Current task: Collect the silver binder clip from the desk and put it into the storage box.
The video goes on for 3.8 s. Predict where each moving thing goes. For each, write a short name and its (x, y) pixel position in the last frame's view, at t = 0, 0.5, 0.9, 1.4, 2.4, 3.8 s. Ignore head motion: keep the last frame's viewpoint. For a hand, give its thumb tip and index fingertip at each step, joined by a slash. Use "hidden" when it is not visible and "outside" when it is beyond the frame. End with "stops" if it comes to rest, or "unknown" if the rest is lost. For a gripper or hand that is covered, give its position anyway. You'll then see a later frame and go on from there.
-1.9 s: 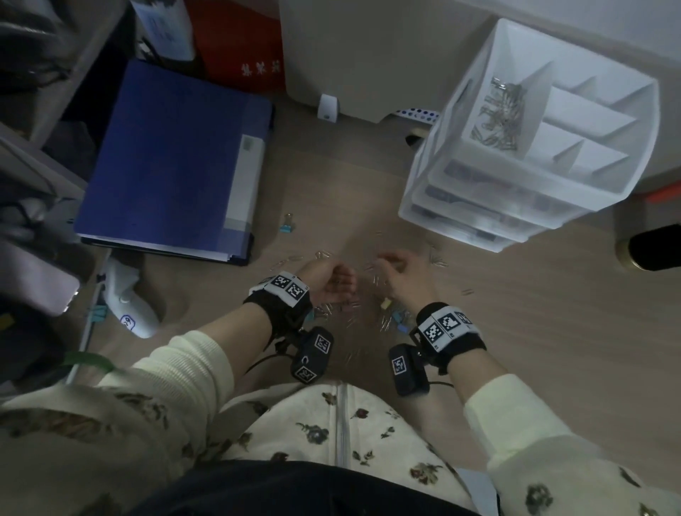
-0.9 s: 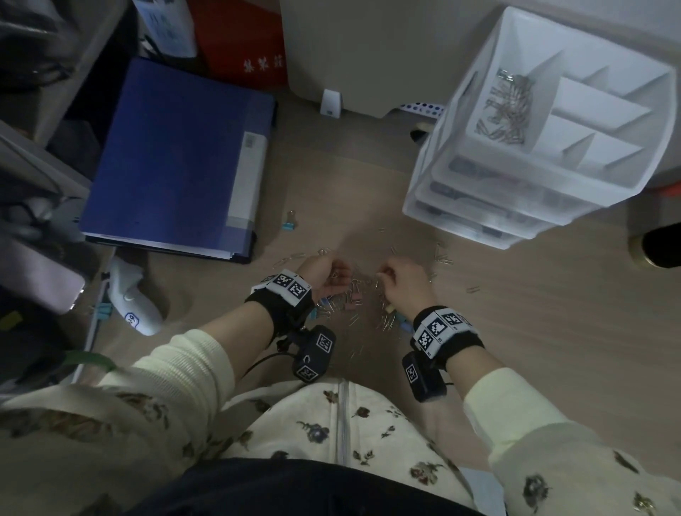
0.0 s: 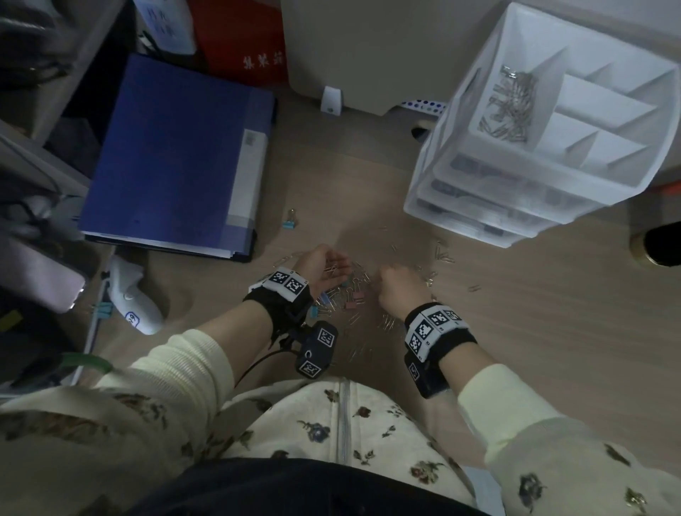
bunch of silver paper clips: (333, 269) (334, 268) (318, 269) (323, 269) (335, 272) (351, 270)
left hand: (336, 254)/(347, 256) (337, 248)/(351, 256) (322, 252)/(333, 257) (328, 252)/(337, 257) (339, 253)/(347, 259) (355, 251)/(366, 261)
right hand: (387, 287)/(382, 278) (373, 257)/(368, 248) (371, 274)/(360, 262) (374, 289)/(366, 271) (392, 236)/(389, 222) (411, 255)/(442, 234)

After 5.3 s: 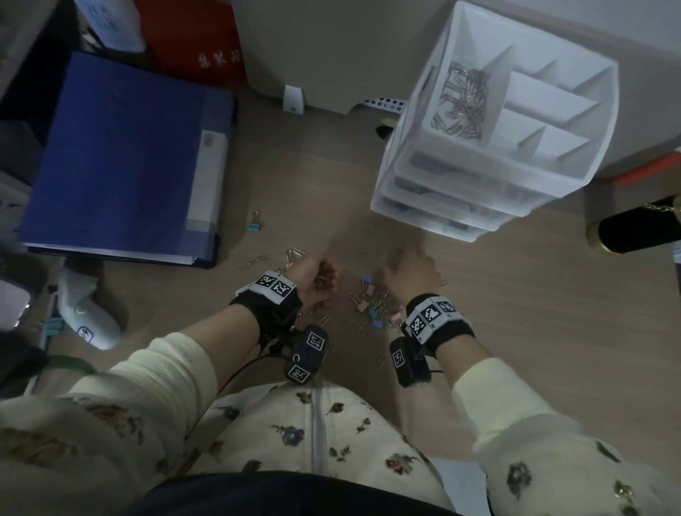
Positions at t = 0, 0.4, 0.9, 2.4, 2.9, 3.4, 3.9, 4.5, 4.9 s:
bunch of silver paper clips: (322, 279) (319, 278) (317, 279) (314, 277) (313, 278) (313, 278) (313, 278) (305, 281) (302, 282)
left hand: (329, 260)/(334, 266) (324, 258)/(330, 266) (324, 260)/(331, 268) (320, 256)/(324, 265) (320, 258)/(327, 268) (320, 260)/(328, 266) (321, 263)/(326, 267) (309, 259)/(314, 269) (307, 260)/(314, 270)
right hand: (382, 260)/(399, 255) (362, 270)/(377, 257) (355, 268)/(364, 272) (345, 279)/(351, 251) (358, 287)/(346, 280) (354, 267)/(350, 265) (342, 258)/(334, 255) (361, 302)/(356, 296) (370, 279)/(363, 277)

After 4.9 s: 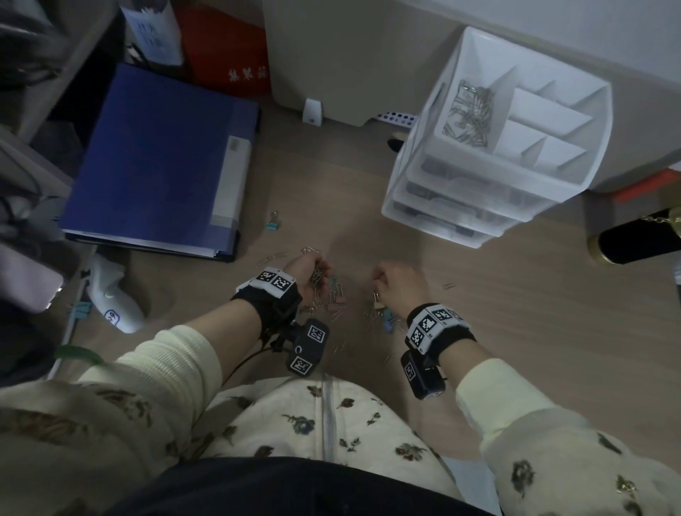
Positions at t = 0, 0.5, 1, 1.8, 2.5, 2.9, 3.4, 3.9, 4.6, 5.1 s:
bunch of silver paper clips: (316, 278) (302, 299) (278, 327) (286, 323) (269, 316) (258, 310) (249, 307) (247, 314) (253, 308) (277, 310)
left hand: (321, 258)/(328, 266) (306, 277)/(315, 288) (290, 310)/(296, 315) (293, 307)/(301, 316) (275, 301)/(276, 306) (262, 295)/(262, 300) (253, 293)/(254, 298) (254, 298)/(253, 304) (260, 293)/(262, 298) (282, 292)/(288, 299)
right hand: (380, 277)/(373, 275) (338, 353)/(342, 315) (332, 344)/(343, 336) (360, 312)/(368, 315) (309, 336)/(316, 318) (306, 342)/(314, 330) (292, 327)/(295, 320) (280, 345)/(296, 321) (296, 320)/(299, 317) (295, 305)/(296, 298)

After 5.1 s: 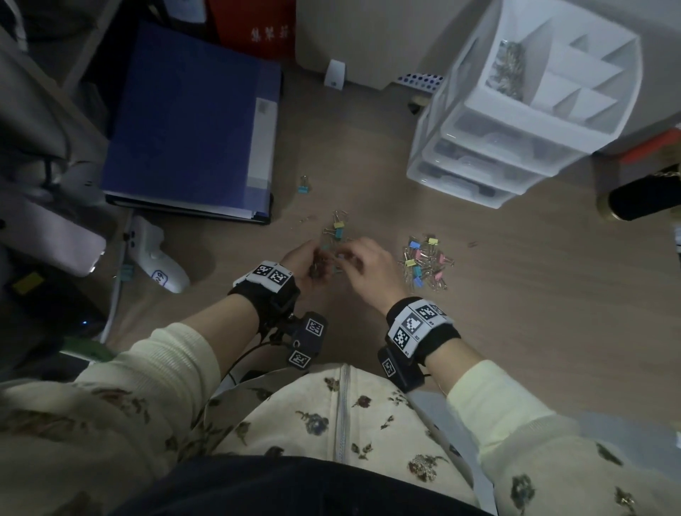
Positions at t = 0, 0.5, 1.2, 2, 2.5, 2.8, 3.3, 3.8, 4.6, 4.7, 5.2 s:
bunch of silver paper clips: (317, 267) hidden hidden (357, 261) (360, 258) (356, 261) (357, 259) (352, 264) (348, 267) (350, 266) (361, 265)
left hand: (320, 250)/(329, 255) (350, 256)/(349, 260) (357, 253)/(357, 253) (367, 240)/(379, 250) (368, 238)/(381, 248) (365, 244)/(376, 252) (368, 239)/(378, 248) (361, 248)/(373, 254) (354, 251)/(365, 257) (356, 252)/(372, 257) (374, 251)/(382, 257)
right hand: (338, 260)/(336, 254) (409, 271)/(424, 258) (395, 234)/(395, 228) (418, 270)/(404, 262) (424, 251)/(427, 260) (410, 246)/(410, 256) (399, 229)/(393, 229) (404, 271)/(423, 257) (412, 283)/(407, 276) (410, 281)/(407, 276) (381, 258)/(376, 257)

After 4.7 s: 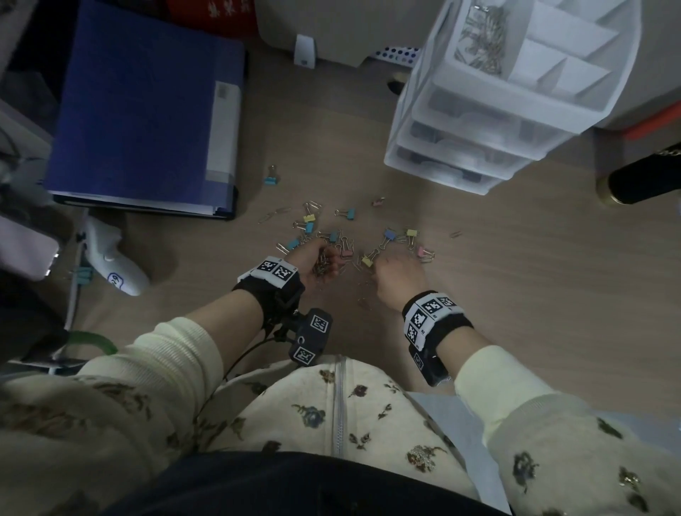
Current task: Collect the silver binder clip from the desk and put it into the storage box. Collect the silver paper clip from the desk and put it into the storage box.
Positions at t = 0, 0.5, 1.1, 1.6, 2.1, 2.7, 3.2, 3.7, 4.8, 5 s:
bunch of silver paper clips: (325, 262) (337, 261) (341, 222) (493, 28) (487, 30) (480, 40) stops
left hand: (327, 248)/(342, 255) (345, 247)/(355, 253) (354, 209)/(354, 214) outside outside (329, 214)/(339, 214) (316, 245)/(326, 248) (320, 244)/(331, 255) (276, 235)/(290, 242) (275, 233)/(290, 240)
right hand: (387, 277)/(385, 272) (350, 256)/(346, 254) (385, 204)/(377, 207) (566, 0)/outside (517, 44)/(511, 25) (370, 302)/(376, 285) (363, 295)/(374, 297) (315, 266)/(309, 254) (327, 265)/(338, 258) (343, 261)/(352, 260)

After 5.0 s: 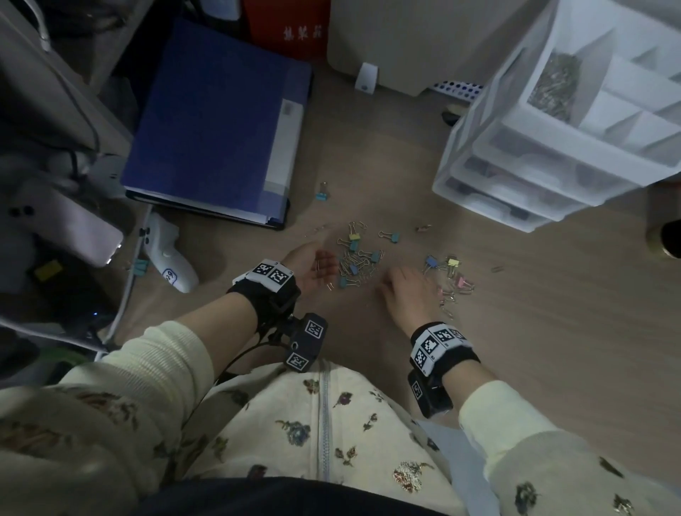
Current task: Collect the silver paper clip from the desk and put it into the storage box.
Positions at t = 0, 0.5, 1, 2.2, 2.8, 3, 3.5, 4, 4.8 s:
left hand: (322, 248)/(336, 256) (314, 246)/(328, 253) (313, 246)/(327, 254) (320, 237)/(332, 248) (315, 243)/(329, 251) (313, 243)/(328, 252) (319, 241)/(331, 250) (336, 249)/(349, 250) (314, 244)/(321, 253)
right hand: (383, 283)/(391, 283) (354, 277)/(354, 269) (373, 272)/(381, 264) (347, 283)/(351, 249) (348, 279)/(349, 254) (357, 275)/(354, 262) (382, 272)/(374, 264) (346, 243)/(339, 245) (354, 268)/(360, 260)

